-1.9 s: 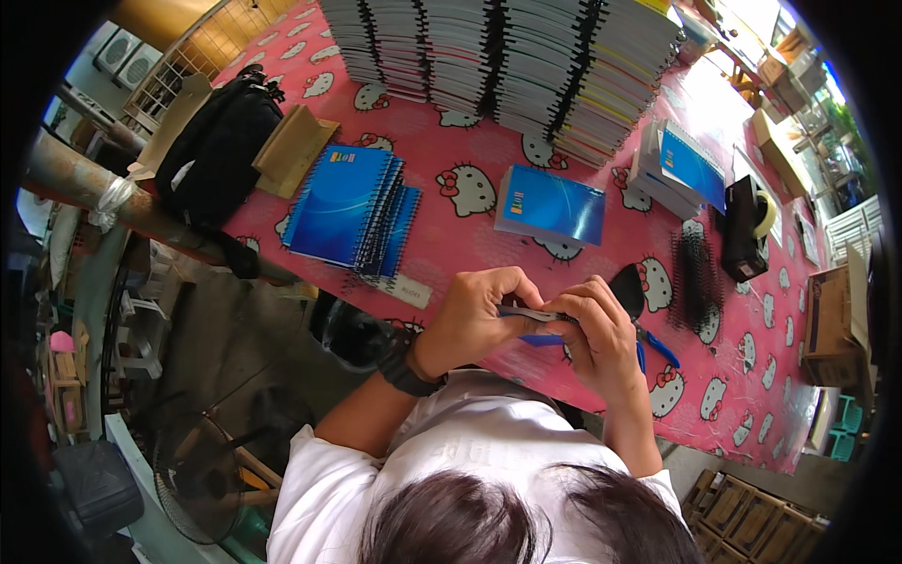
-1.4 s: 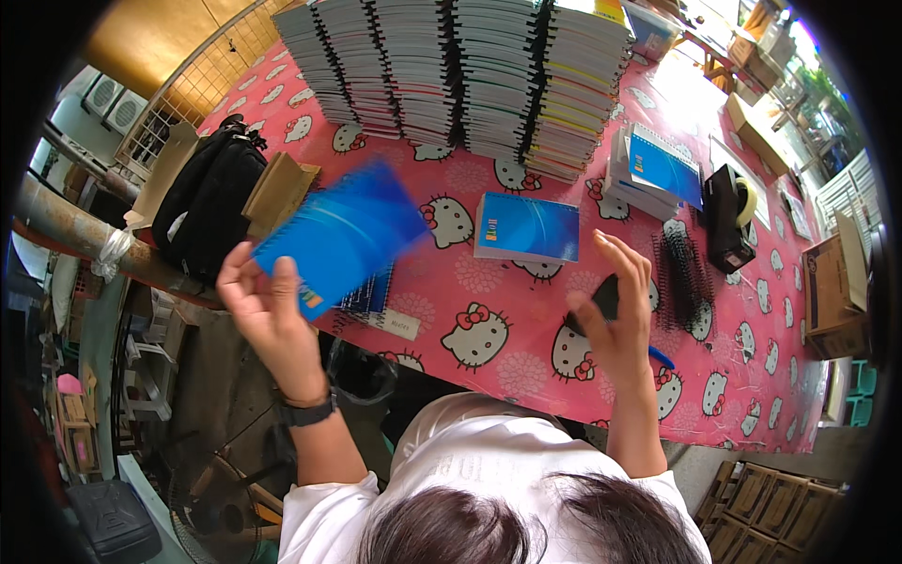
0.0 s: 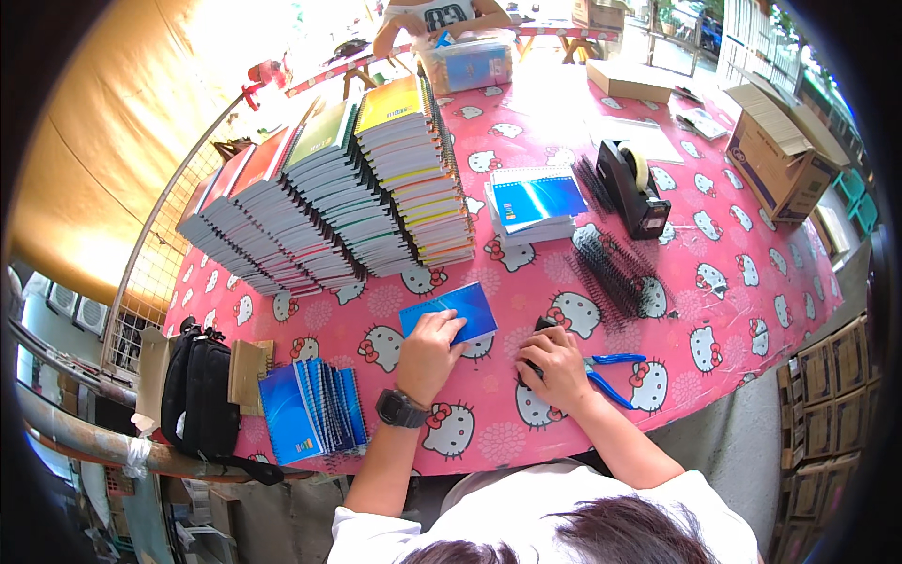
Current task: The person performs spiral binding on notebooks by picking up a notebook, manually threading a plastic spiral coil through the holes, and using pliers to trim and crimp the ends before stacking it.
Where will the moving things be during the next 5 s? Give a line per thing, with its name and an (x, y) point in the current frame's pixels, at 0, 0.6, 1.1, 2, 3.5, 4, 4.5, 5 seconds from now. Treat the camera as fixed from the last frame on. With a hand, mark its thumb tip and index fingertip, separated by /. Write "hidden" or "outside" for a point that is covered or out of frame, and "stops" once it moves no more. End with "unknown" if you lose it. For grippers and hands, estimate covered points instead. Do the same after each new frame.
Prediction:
blue spiral notebook: (450, 313) (450, 313) (449, 314) (441, 331) (460, 391) stops
black plastic spiral coil: hidden hidden hidden hidden hidden (546, 368) (542, 372) (551, 397)
left hand: (464, 347)/(462, 320) (460, 343)/(458, 323) (462, 342)/(459, 325) (413, 359)/(413, 334) (473, 400)/(491, 381) (485, 389)/(489, 376) (487, 392)/(487, 377) (513, 403)/(508, 391)
right hand: (522, 367)/(522, 357) (522, 367)/(521, 358) (522, 365)/(522, 357) (477, 345)/(462, 339) (650, 230)/(650, 211) (532, 375)/(519, 363) (533, 389)/(507, 368) (545, 370)/(539, 325)

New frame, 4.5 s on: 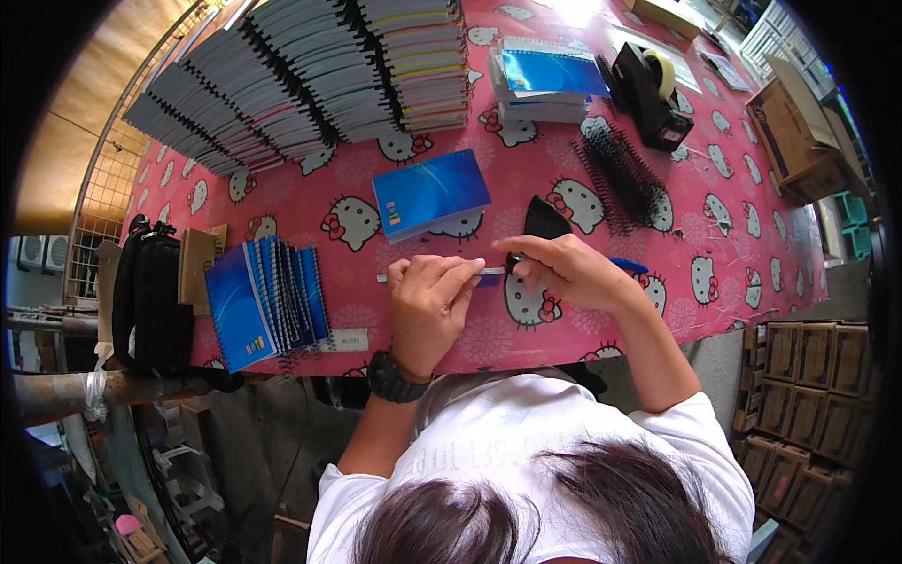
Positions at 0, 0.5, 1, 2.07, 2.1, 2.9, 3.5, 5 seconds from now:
blue spiral notebook: (447, 276) (448, 283) (447, 289) (452, 292) (452, 292) (446, 299) (457, 297) (477, 309)
black rubber pad: (540, 228) (542, 241) (541, 240) (539, 256) (539, 257) (511, 274) (512, 272) (492, 251)
black plastic spiral coil: (543, 265) (550, 296) (547, 312) (544, 313) (545, 315) (535, 314) (543, 319) (490, 304)
left hand: (476, 281)/(479, 263) (506, 297)/(501, 281) (502, 298)/(492, 281) (495, 309)/(488, 291) (496, 309)/(488, 291) (464, 305)/(455, 293) (481, 311)/(472, 295) (438, 287)/(435, 262)
right hand: (530, 283)/(502, 254) (541, 264)/(539, 212) (544, 278)/(529, 236) (560, 276)/(527, 251) (559, 277)/(526, 253) (513, 297)/(506, 270) (536, 291)/(501, 269) (489, 279)/(494, 249)

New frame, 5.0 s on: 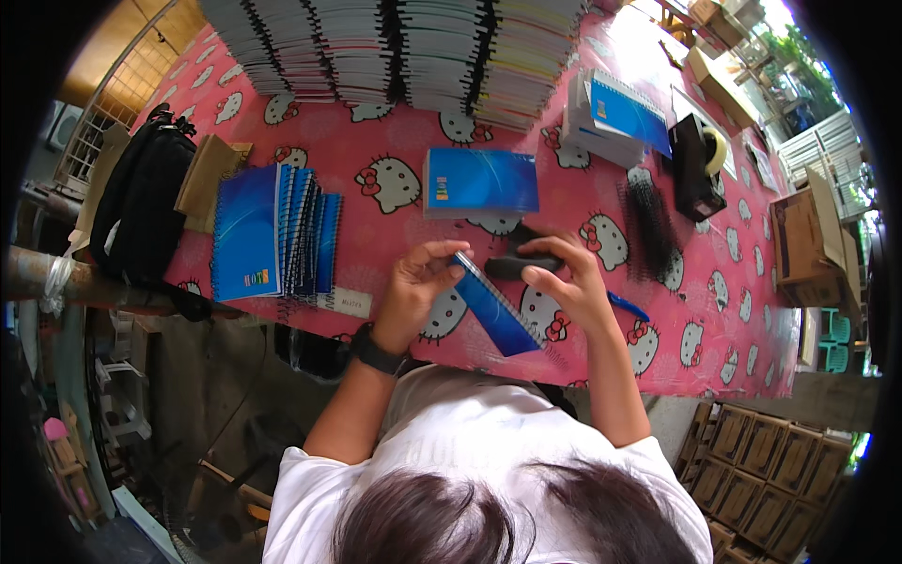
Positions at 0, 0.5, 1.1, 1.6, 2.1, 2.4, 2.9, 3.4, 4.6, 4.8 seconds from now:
blue spiral notebook: (493, 306) (513, 301) (512, 302) (468, 287) (260, 240) (256, 222) stops
black rubber pad: (521, 255) (542, 260) (549, 244) (549, 244) (537, 251) (547, 251) (547, 251) (554, 240) stops
black plastic spiral coil: (507, 305) (528, 289) (527, 284) (480, 263) hidden hidden hidden hidden hidden hidden
left hand: (461, 273)/(466, 247) (491, 284)/(495, 265) (504, 290)/(507, 275) (439, 269)/(435, 255) (283, 158)/(289, 143) (487, 227)/(497, 203) (482, 215)/(481, 186) (477, 209)/(480, 184) (481, 189)/(482, 176) (476, 198)/(485, 190)
right hand: (518, 280)/(524, 254) (519, 306)/(537, 251) (510, 291)/(528, 273) (490, 305)/(501, 234) (517, 293)/(516, 266) (543, 282)/(545, 264) (542, 305)/(540, 290) (542, 270)/(552, 240) (523, 257)/(541, 211) (526, 257)/(541, 210)

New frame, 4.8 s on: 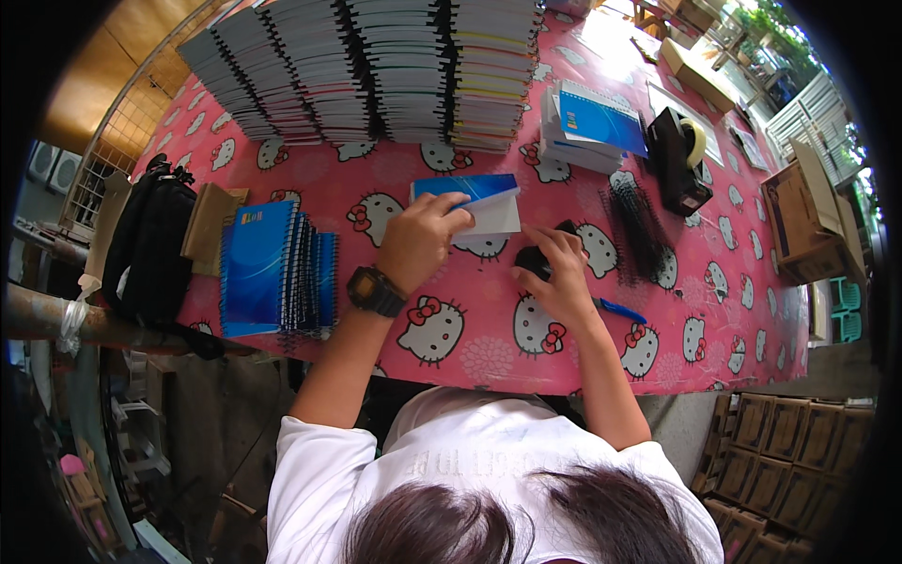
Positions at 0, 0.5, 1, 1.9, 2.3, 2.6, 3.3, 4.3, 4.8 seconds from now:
blue spiral notebook: (467, 192) (467, 192) (467, 196) (469, 195) (467, 193) (467, 189) (481, 268) (486, 280) (483, 293)
black rubber pad: (543, 254) (545, 253) (565, 252) stops
black plastic spiral coil: hidden hidden hidden hidden hidden hidden hidden (616, 231) (577, 289)
left hand: (461, 225)/(468, 217) (466, 231)/(472, 212) (457, 212)/(463, 191) (472, 227)/(463, 204) (472, 223)/(461, 208) (469, 211)/(458, 203) (456, 280)/(428, 234) (491, 293)/(517, 280) (502, 299)/(514, 292)
right hand: (516, 276)/(526, 229) (519, 278)/(526, 231) (497, 223)/(492, 227) (512, 231)/(526, 186) (511, 236)/(528, 190) (507, 242)/(512, 210) (516, 281)/(513, 261) (598, 221)/(607, 213) (566, 296)/(557, 278)

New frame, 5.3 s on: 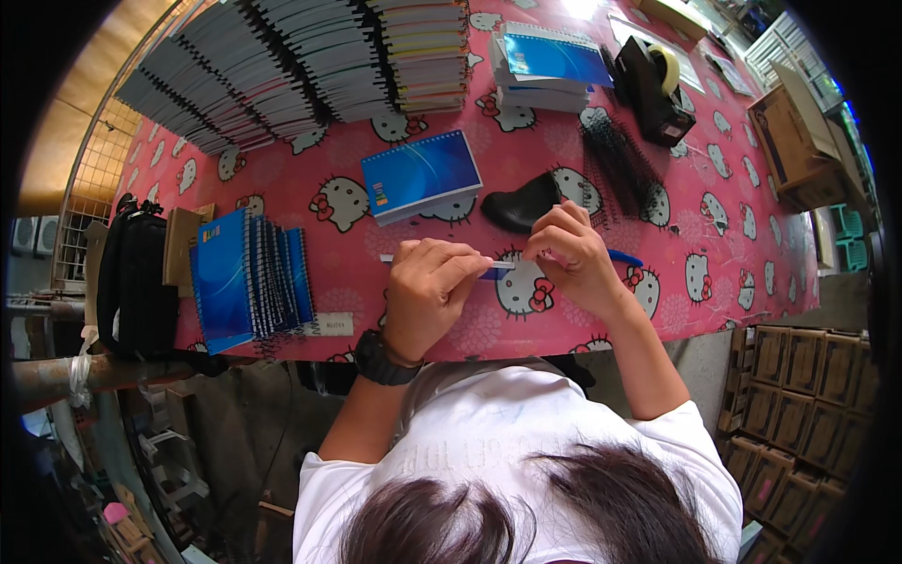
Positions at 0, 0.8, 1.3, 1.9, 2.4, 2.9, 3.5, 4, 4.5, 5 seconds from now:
blue spiral notebook: (451, 264) (449, 267) (451, 263) (443, 268) (446, 262) (455, 288) (459, 284) (449, 284) (464, 298) (466, 301)
black rubber pad: (523, 204) (523, 204) (523, 204) (523, 204) (526, 208) (527, 279) (502, 261) (489, 254) (479, 254) (472, 266)
black plastic spiral coil: (550, 258) (543, 266) (544, 264) (538, 274) (550, 285) (560, 313) (542, 304) (527, 291) (500, 302) (492, 300)
left hand: (477, 268)/(485, 262) (475, 268)/(482, 264) (476, 265)/(484, 259) (503, 286)/(498, 265) (508, 295)/(497, 267) (473, 293)/(461, 282) (477, 295)/(466, 270) (461, 292)/(449, 242) (425, 274)/(415, 245) (424, 275)/(422, 251)
right hand: (535, 259)/(530, 256) (531, 273)/(519, 261) (530, 271)/(511, 246) (533, 238)/(546, 199) (509, 234)/(529, 196) (540, 303)/(507, 273) (516, 279)/(502, 259) (503, 273)/(495, 245) (509, 269)/(481, 251) (485, 285)/(471, 252)

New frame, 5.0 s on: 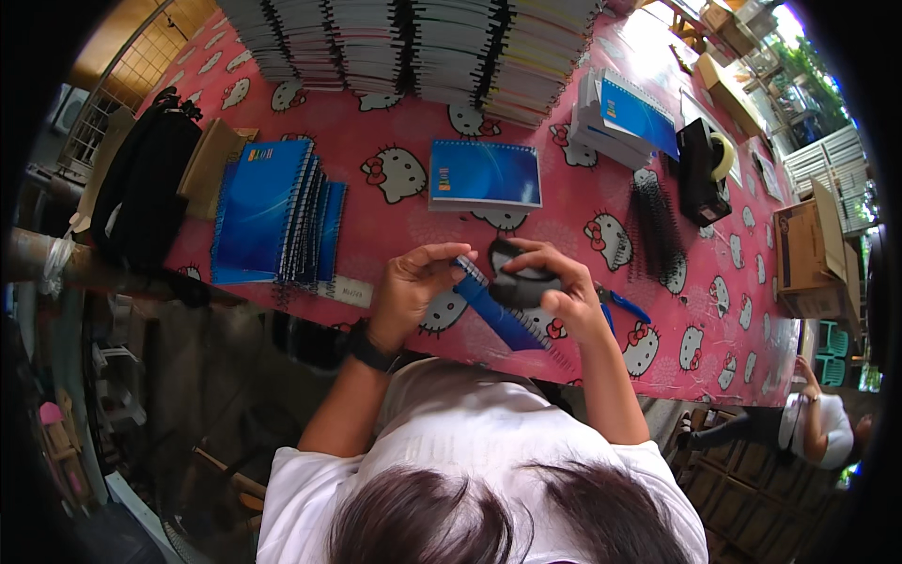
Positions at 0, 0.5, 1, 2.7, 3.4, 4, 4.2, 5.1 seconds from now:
blue spiral notebook: (496, 307) (523, 298) (509, 298) (245, 207) stops
blue spiral notebook: (485, 173) (485, 173) (485, 173) (487, 166) (515, 220) (473, 288) (473, 271) (465, 273)
black rubber pad: (521, 276) (583, 233) stops
black plastic spiral coil: (517, 313) (541, 279) (524, 275) hidden hidden hidden hidden hidden
left hand: (458, 271)/(465, 247) (502, 277)/(507, 256) (503, 282)/(507, 264) (477, 201)/(483, 176) (472, 234)/(504, 211) (454, 272)/(445, 244) (441, 268)/(439, 253) (479, 293)/(506, 280)
right hand: (524, 297)/(511, 262) (515, 293)/(527, 251) (506, 286)/(526, 261) (557, 280)/(557, 266) (567, 209)/(542, 195) (500, 281)/(511, 250) (507, 284)/(515, 261) (649, 210)/(659, 205)

